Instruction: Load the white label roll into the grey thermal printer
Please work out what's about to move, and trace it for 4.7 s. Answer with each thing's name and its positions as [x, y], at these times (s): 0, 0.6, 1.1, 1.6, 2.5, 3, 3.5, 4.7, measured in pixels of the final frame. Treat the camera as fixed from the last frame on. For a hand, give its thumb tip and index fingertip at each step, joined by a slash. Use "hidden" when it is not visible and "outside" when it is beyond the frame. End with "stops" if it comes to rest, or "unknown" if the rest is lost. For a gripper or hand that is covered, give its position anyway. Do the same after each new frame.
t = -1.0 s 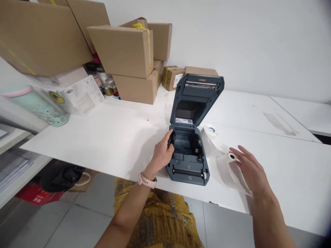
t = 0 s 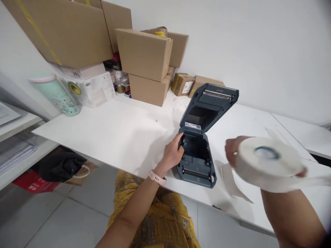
grey thermal printer: [199, 136] [199, 136] [199, 136] [199, 136] [201, 138] [200, 154] [191, 137] [199, 154]
large white label roll: [268, 163] [192, 147] stops
left hand: [180, 147]/[183, 133] [179, 147]/[181, 133] [180, 147]/[183, 134] [181, 147]/[183, 134] [193, 169]/[174, 146] [184, 166]/[172, 143] [235, 174]/[244, 150] [200, 193]/[189, 210]
right hand: [249, 152]/[219, 145] [186, 154]/[183, 143] [187, 160]/[183, 143] [183, 181]/[187, 163] [258, 88]/[228, 89] [225, 183]/[212, 169] [225, 182]/[210, 169] [220, 168]/[203, 159]

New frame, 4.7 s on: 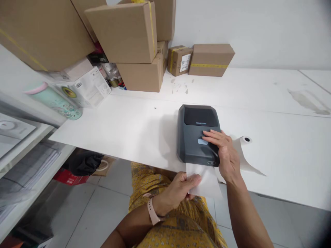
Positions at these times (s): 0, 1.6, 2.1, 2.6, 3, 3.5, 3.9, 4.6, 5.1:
grey thermal printer: [198, 135] [202, 133] [206, 116] [200, 110] stops
large white label roll: [195, 128] [195, 128] [195, 128] [194, 128] [191, 127] [250, 111] [225, 122] stops
small white paper roll: [245, 142] [245, 142] [245, 142] [245, 142] [245, 142] [245, 142] [245, 142] [276, 136] [193, 131]
left hand: [202, 174]/[194, 189] [188, 163]/[177, 140] [182, 131]/[176, 119] [181, 131]/[179, 122] [178, 131]/[179, 123] [180, 131]/[180, 120] stops

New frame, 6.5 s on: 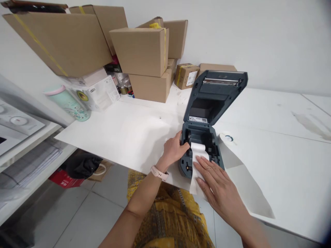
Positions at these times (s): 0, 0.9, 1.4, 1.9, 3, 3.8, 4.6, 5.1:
grey thermal printer: [204, 126] [204, 126] [204, 126] [205, 131] [204, 147] stops
left hand: [186, 143]/[184, 131] [189, 142]/[184, 131] [201, 173]/[180, 142] [200, 180]/[176, 147] [197, 167]/[178, 145] [194, 186]/[191, 197] [210, 185]/[208, 207] [214, 193]/[224, 212]
right hand: [199, 178]/[193, 163] [201, 180]/[194, 165] [240, 165]/[232, 152] [263, 90]/[241, 79] [219, 167]/[217, 152] [218, 167]/[202, 153] [221, 164]/[204, 156] [213, 163]/[202, 156]

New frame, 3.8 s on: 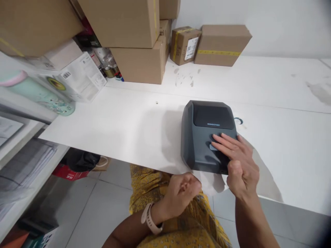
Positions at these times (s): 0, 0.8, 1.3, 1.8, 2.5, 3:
grey thermal printer: [209, 136] [209, 136] [209, 136] [217, 135] [210, 113] [210, 112]
left hand: [201, 180]/[197, 189] [219, 178]/[215, 198] [226, 189]/[233, 202] [185, 166]/[184, 145] [193, 153]/[185, 133] [190, 138]/[184, 122]
right hand: [231, 161]/[211, 145] [235, 156]/[213, 147] [223, 155]/[210, 147] unknown

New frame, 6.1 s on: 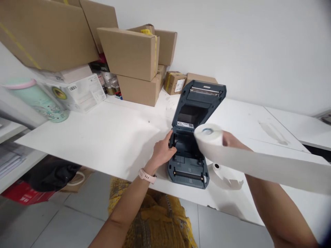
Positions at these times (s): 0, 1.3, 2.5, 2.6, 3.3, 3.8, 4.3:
grey thermal printer: [191, 133] [191, 140] [190, 159] [191, 160] [191, 155] stops
left hand: [172, 148]/[172, 130] [176, 149]/[169, 131] [183, 169]/[177, 155] [184, 170]/[179, 156] [182, 171]/[177, 152] [187, 200]/[181, 215] [188, 199]/[180, 220]

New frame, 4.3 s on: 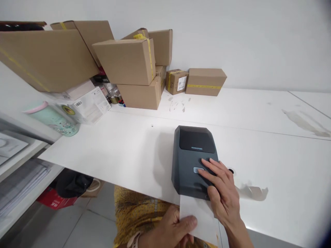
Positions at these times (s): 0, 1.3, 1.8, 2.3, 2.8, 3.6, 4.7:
grey thermal printer: [195, 161] [195, 162] [196, 162] [197, 162] [195, 147] [191, 139] [191, 139]
large white label roll: [192, 150] [192, 150] [192, 150] [192, 150] [192, 150] [190, 150] [249, 134]
left hand: [196, 215]/[190, 237] [180, 193]/[170, 163] [179, 186]/[169, 163] [177, 188]/[169, 164] [174, 161]/[171, 150] [178, 156]/[175, 149] [175, 155]/[179, 148]
right hand: [209, 184]/[198, 171] [219, 205]/[220, 168] [226, 189]/[223, 169] [226, 188]/[224, 170] [250, 125]/[232, 107] [190, 143]/[188, 136] [238, 136]/[243, 113]

